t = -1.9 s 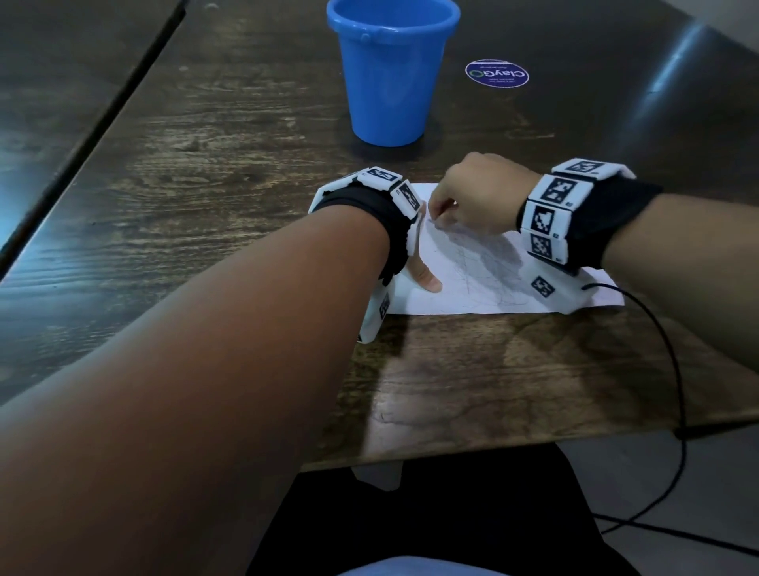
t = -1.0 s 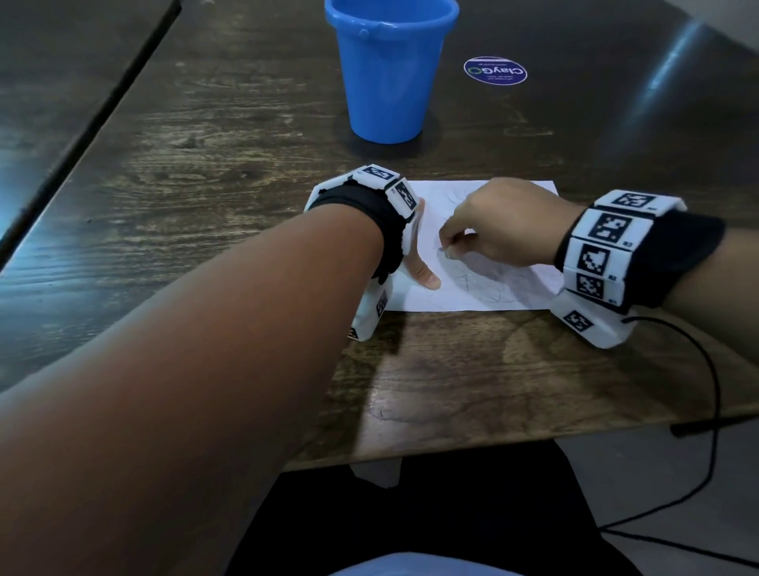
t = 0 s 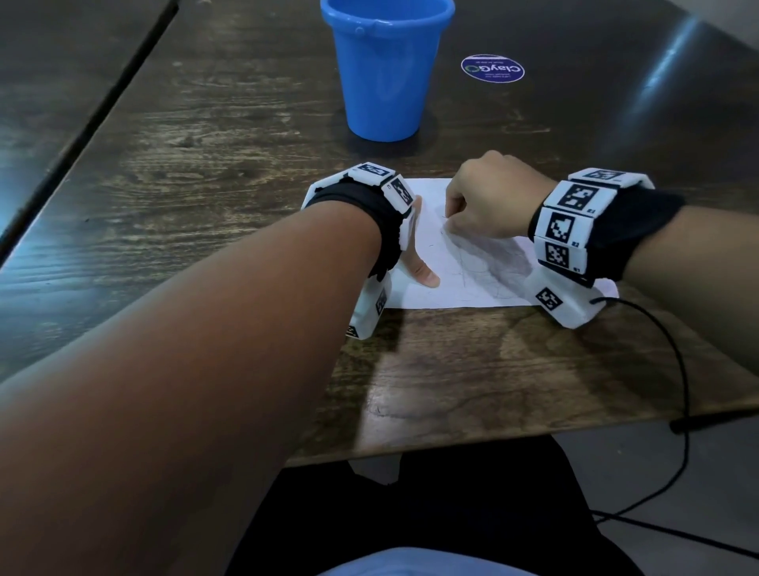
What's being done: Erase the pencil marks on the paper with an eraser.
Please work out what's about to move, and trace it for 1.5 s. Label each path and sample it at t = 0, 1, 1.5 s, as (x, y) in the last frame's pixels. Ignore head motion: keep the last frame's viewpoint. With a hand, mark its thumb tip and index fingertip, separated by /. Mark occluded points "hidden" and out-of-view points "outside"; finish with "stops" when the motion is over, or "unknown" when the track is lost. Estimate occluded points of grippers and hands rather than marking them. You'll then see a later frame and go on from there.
small white eraser: (448, 228) (451, 268) (453, 291)
right hand: (447, 224)/(454, 225) (459, 273)/(470, 276) (455, 287)/(458, 286)

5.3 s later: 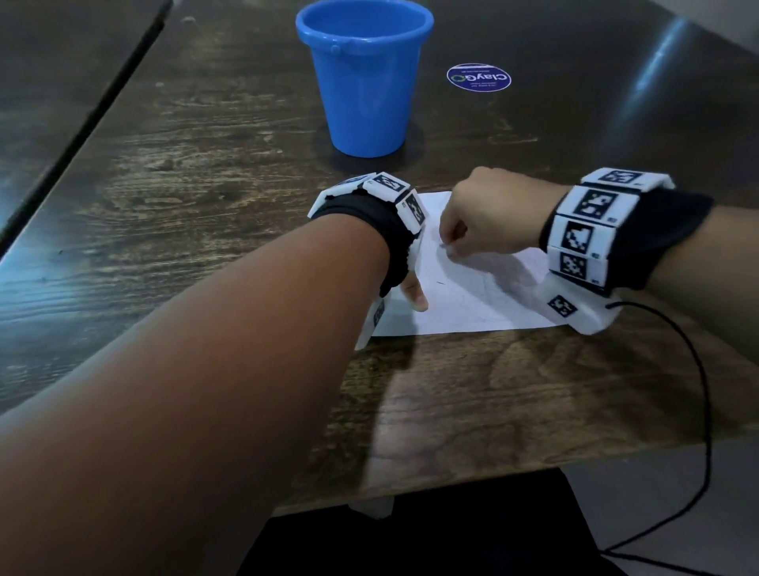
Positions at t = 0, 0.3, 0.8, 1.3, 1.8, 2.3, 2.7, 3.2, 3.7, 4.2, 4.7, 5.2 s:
small white eraser: (445, 248) (439, 242) (485, 237) (488, 252) (490, 266) (482, 260) stops
right hand: (448, 254)/(450, 253) (444, 244)/(444, 249) (491, 234)/(480, 236) (499, 253)/(503, 255) (497, 256)/(493, 263) (496, 249)/(497, 263) (498, 248)/(500, 261) (497, 249)/(504, 261) (496, 248)/(503, 261) (494, 248)/(498, 262) (500, 250)/(504, 268) (494, 245)/(498, 261)

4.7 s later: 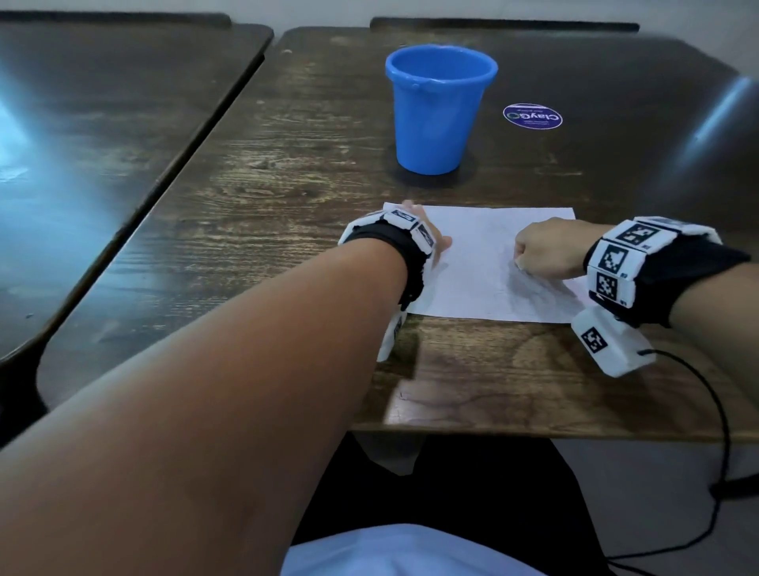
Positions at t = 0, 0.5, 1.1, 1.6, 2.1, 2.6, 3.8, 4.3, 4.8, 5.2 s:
left hand: (438, 240)/(412, 220) (450, 261)/(442, 228) (481, 271)/(468, 239) (441, 237)/(422, 220) (423, 267)/(406, 231) (413, 312)/(397, 260) (371, 244)/(380, 224) (398, 242)/(396, 219) (380, 265)/(380, 242) (374, 242)/(378, 228)
right hand: (535, 261)/(536, 277) (530, 256)/(532, 270) (526, 257)/(529, 271) (528, 260)/(534, 278) (518, 254)/(530, 271) stops

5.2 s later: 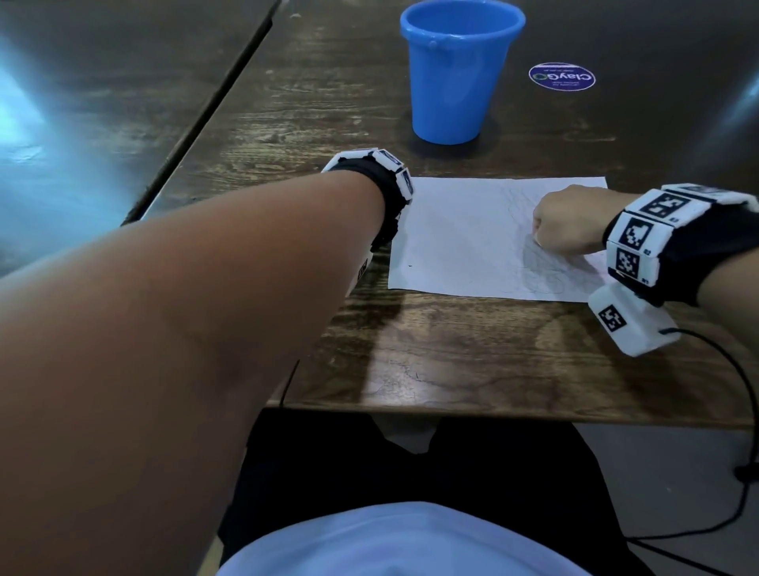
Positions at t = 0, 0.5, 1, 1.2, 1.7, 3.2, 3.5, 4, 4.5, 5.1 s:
small white eraser: hidden (573, 214) (558, 200) (512, 231) (503, 188) (503, 190) (488, 190) (497, 185) (505, 184) (512, 185)
left hand: (389, 217)/(392, 202) (496, 242)/(490, 214) (480, 270)/(477, 195) (473, 270)/(479, 189) (472, 270)/(481, 186) unknown
right hand: (550, 229)/(555, 249) (580, 211)/(575, 224) (557, 203)/(559, 199) (514, 232)/(511, 227) (514, 186)/(510, 190) (513, 187)/(515, 194) (502, 184)/(500, 192) (505, 187)/(501, 195) (515, 183)/(511, 192) (522, 184)/(517, 194)

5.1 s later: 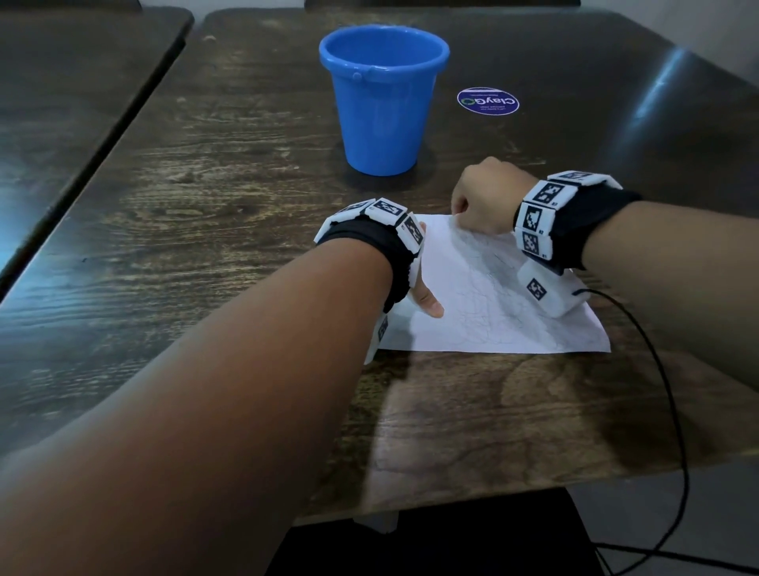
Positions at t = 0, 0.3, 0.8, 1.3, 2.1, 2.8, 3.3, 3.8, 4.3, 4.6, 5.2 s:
small white eraser: (455, 219) (428, 246) (433, 256) (428, 267) (448, 235) (447, 235) (441, 245) (439, 264) (440, 281) (451, 240) (451, 241)
right hand: (465, 217)/(462, 227) (431, 250)/(435, 255) (436, 256)/(440, 261) (432, 268)/(431, 271) (456, 235)/(458, 244) (457, 237)/(463, 244) (447, 247)/(457, 255) (445, 269)/(447, 273) (444, 285)/(444, 286) (463, 237)/(479, 244) (461, 240)/(473, 246)

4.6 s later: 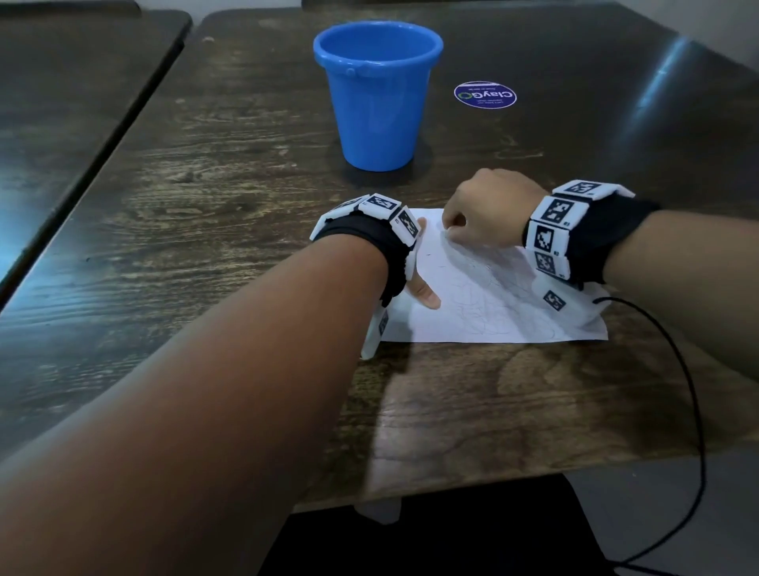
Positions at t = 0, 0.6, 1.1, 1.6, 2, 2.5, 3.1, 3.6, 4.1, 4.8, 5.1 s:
small white eraser: (447, 233) (447, 234) (447, 240) (437, 260) (434, 283) (441, 266) (441, 271) (445, 258) (440, 276) (446, 273) (437, 302)
right hand: (459, 229)/(475, 236) (457, 232)/(470, 238) (452, 240)/(461, 246) (445, 262)/(452, 266) (440, 280)/(460, 282) (443, 262)/(462, 269) (445, 268)/(464, 273) (449, 254)/(469, 259) (446, 269)/(468, 275) (452, 267)/(478, 272) (436, 298)/(450, 304)

